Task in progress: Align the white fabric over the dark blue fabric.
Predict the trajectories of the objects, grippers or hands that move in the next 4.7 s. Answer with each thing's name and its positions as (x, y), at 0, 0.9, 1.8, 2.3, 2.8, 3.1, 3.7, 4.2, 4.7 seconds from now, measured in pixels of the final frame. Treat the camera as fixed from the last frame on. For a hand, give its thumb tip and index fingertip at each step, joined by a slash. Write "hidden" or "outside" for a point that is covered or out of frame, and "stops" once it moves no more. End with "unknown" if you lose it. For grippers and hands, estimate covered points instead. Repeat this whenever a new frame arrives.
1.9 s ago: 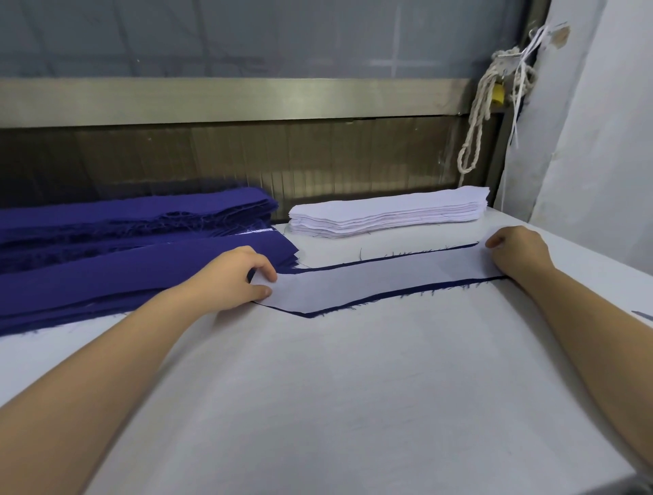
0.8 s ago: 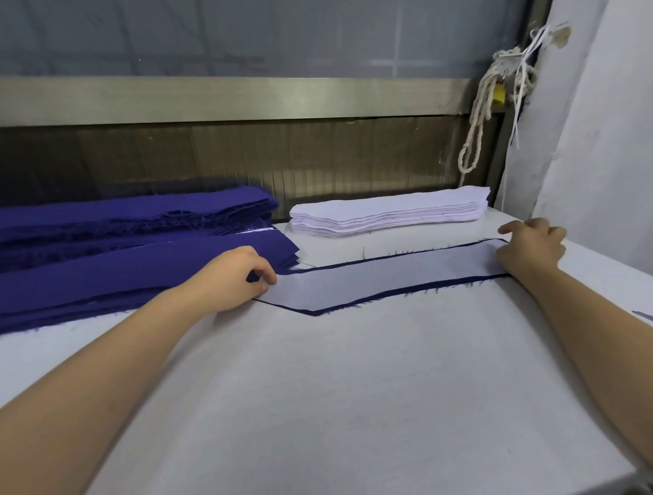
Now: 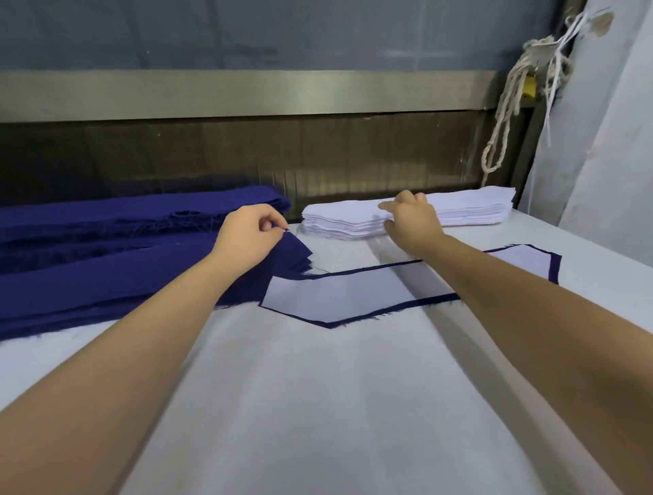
white fabric strip: (434, 201) (403, 200) (389, 209) (364, 233) (417, 290) (419, 297) (425, 302) (426, 300) (425, 294)
left hand: (276, 227)/(286, 226) (285, 235)/(291, 231) (288, 212)/(293, 210) (277, 248)/(283, 227) (290, 250)/(301, 252) (287, 271)/(297, 260) (290, 273)/(299, 262) (291, 274)/(300, 266) (288, 278)/(298, 267)
right hand: (389, 214)/(380, 200) (372, 205)/(368, 209) (364, 226)/(347, 213) (438, 205)/(427, 210) (502, 242)/(492, 234) (517, 256)/(497, 243) (508, 248)/(503, 229) (535, 245)/(515, 227) (544, 251)/(525, 228)

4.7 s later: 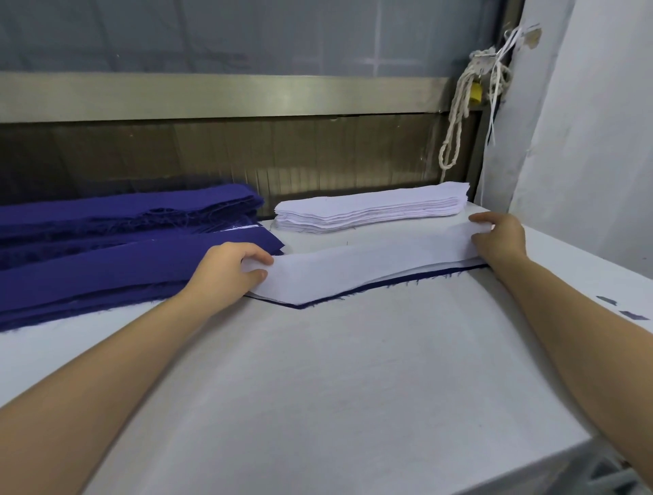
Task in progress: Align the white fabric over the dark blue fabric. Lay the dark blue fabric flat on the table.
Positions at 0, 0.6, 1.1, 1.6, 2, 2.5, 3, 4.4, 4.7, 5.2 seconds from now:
white fabric strip: (367, 262) (369, 268) (372, 267) (372, 268) (373, 269) (372, 268) (372, 270) (343, 247) stops
dark blue fabric strip: (124, 203) (124, 203) (124, 203) (124, 203) (124, 203) (124, 203) (124, 203) (34, 200) (31, 201) (27, 198)
left hand: (262, 267)/(270, 257) (259, 270)/(271, 259) (257, 268)/(276, 262) (259, 275)/(271, 263) (252, 267)/(271, 262) (258, 275)/(272, 266) (261, 272)/(272, 270) (149, 230)/(139, 214) (150, 229)/(136, 209) (150, 218)/(136, 197)
right hand: (488, 236)/(474, 217) (484, 241)/(483, 220) (485, 241)/(486, 222) (484, 246)/(482, 224) (489, 245)/(487, 228) (490, 247)/(482, 233) (474, 240)/(467, 243) (190, 188)/(199, 189) (199, 189)/(198, 188) (203, 173)/(189, 172)

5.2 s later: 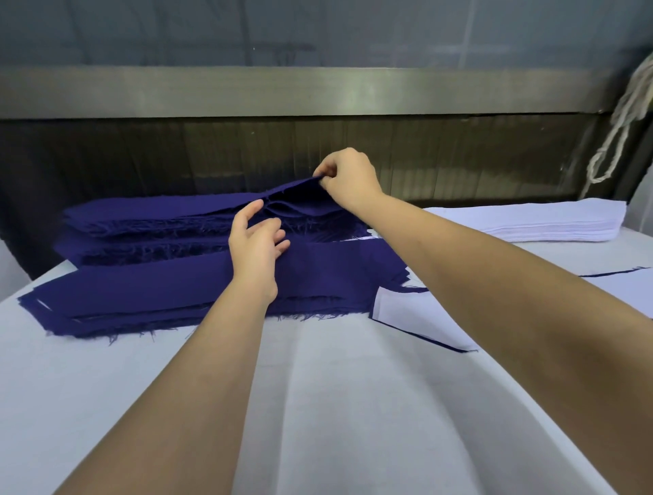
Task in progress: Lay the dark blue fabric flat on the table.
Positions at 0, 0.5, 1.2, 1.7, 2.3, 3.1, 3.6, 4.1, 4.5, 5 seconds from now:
dark blue fabric strip: (212, 202) (216, 202) (375, 222) (477, 275) (520, 298) (543, 309) (546, 310) (540, 308) stops
left hand: (274, 222)/(262, 199) (279, 206)/(250, 178) (287, 211)/(282, 203) (359, 256)/(364, 235) (369, 264)/(380, 251) (386, 282)/(401, 278) (395, 293)/(405, 286) (393, 293)/(397, 283) (401, 309)/(405, 284) (395, 301)/(423, 287)
right hand: (326, 176)/(311, 174) (345, 176)/(332, 174) (506, 233)/(497, 229) (610, 242)/(593, 262) (641, 267)/(625, 259) outside outside outside/(645, 277) outside/(650, 277) outside/(643, 267)

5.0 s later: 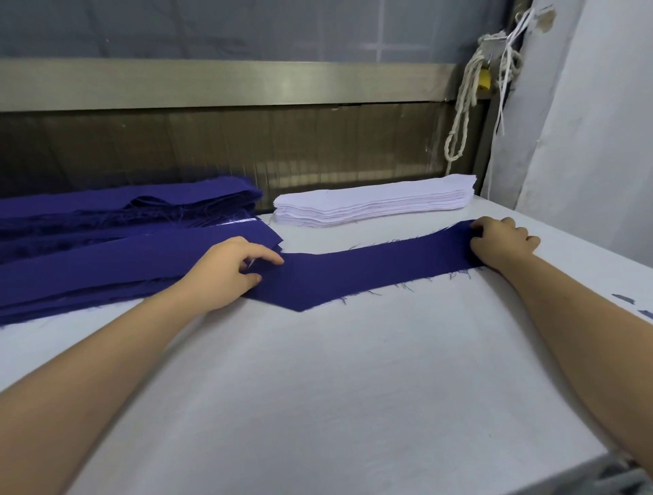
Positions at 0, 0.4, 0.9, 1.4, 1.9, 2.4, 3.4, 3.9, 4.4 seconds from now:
dark blue fabric strip: (373, 266) (358, 264) (323, 256) (227, 237) (115, 255) (102, 256) (95, 255) stops
dark blue fabric strip: (127, 194) (127, 194) (127, 194) (127, 194) (127, 194) (127, 194) (117, 202) (116, 195) (86, 197)
left hand: (259, 273)/(283, 258) (240, 258)/(261, 254) (207, 232)/(209, 216) (94, 236)/(93, 224) outside outside (38, 227)/(39, 207) (115, 198)/(105, 186) (119, 180)/(119, 167)
right hand: (484, 241)/(473, 226) (487, 234)/(461, 214) (450, 233)/(434, 206) (369, 216)/(365, 194) (277, 221)/(267, 200) (264, 230)/(252, 211) (207, 187)/(198, 182) (199, 166)/(194, 168) (186, 160)/(177, 160)

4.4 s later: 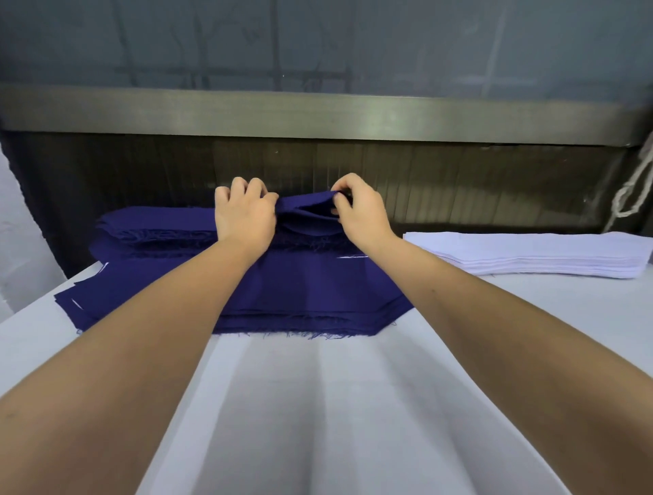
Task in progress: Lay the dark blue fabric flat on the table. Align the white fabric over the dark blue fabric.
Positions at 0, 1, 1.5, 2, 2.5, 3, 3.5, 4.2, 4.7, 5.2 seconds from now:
dark blue fabric strip: (230, 213) (324, 234) (461, 292) (492, 319) (499, 316) (546, 321) (514, 330) stops
white fabric strip: (531, 243) (531, 243) (531, 243) (531, 243) (531, 243) (531, 243) (539, 243) (543, 244) (534, 248) (494, 247)
left hand: (271, 206)/(270, 192) (257, 234)/(254, 231) (377, 294)/(373, 294) (449, 323)/(431, 326) (456, 326)/(451, 311) (479, 324)/(472, 311) (439, 263)/(438, 242) (436, 263)/(442, 221) (420, 235)/(423, 233) (388, 254)/(400, 227)
right hand: (339, 194)/(330, 194) (463, 241)/(455, 249) (600, 279)/(580, 298) (616, 322)/(600, 315) (579, 297)/(587, 306) (470, 254)/(463, 253) (469, 245)/(466, 250) (461, 243)/(457, 246) (482, 256)/(469, 243) (528, 260)/(520, 242)

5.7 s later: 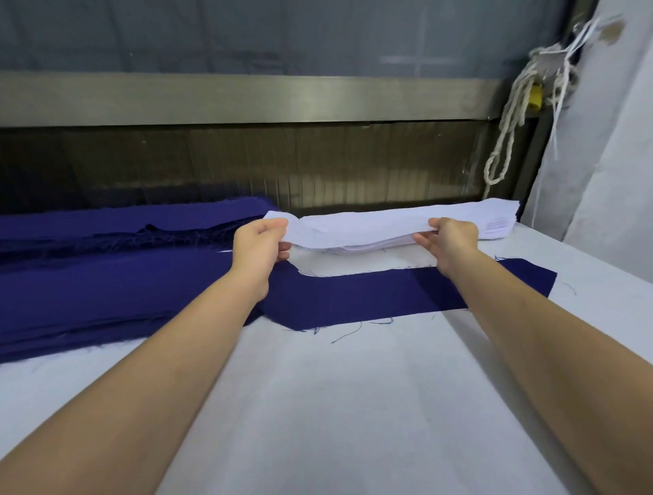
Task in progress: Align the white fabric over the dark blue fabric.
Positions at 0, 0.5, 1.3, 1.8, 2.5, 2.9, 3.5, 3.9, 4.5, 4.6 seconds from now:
white fabric strip: (380, 226) (379, 267) (394, 288) (397, 277) (394, 290) stops
left hand: (280, 229)/(286, 221) (276, 279)/(287, 263) (264, 280)/(278, 271) (258, 281)/(276, 271) (262, 288)/(275, 276) (270, 290)/(279, 278) (264, 287)/(280, 277) (256, 287)/(279, 276) (264, 291)/(280, 278) (263, 291)/(279, 276)
right hand: (432, 225)/(429, 220) (465, 264)/(461, 242) (515, 271)/(505, 235) (513, 260)/(520, 247) (530, 270)/(523, 246) (521, 273)/(525, 252) (532, 274)/(529, 253) (537, 279)/(528, 273) (533, 275)/(531, 271) (532, 274)/(530, 278)

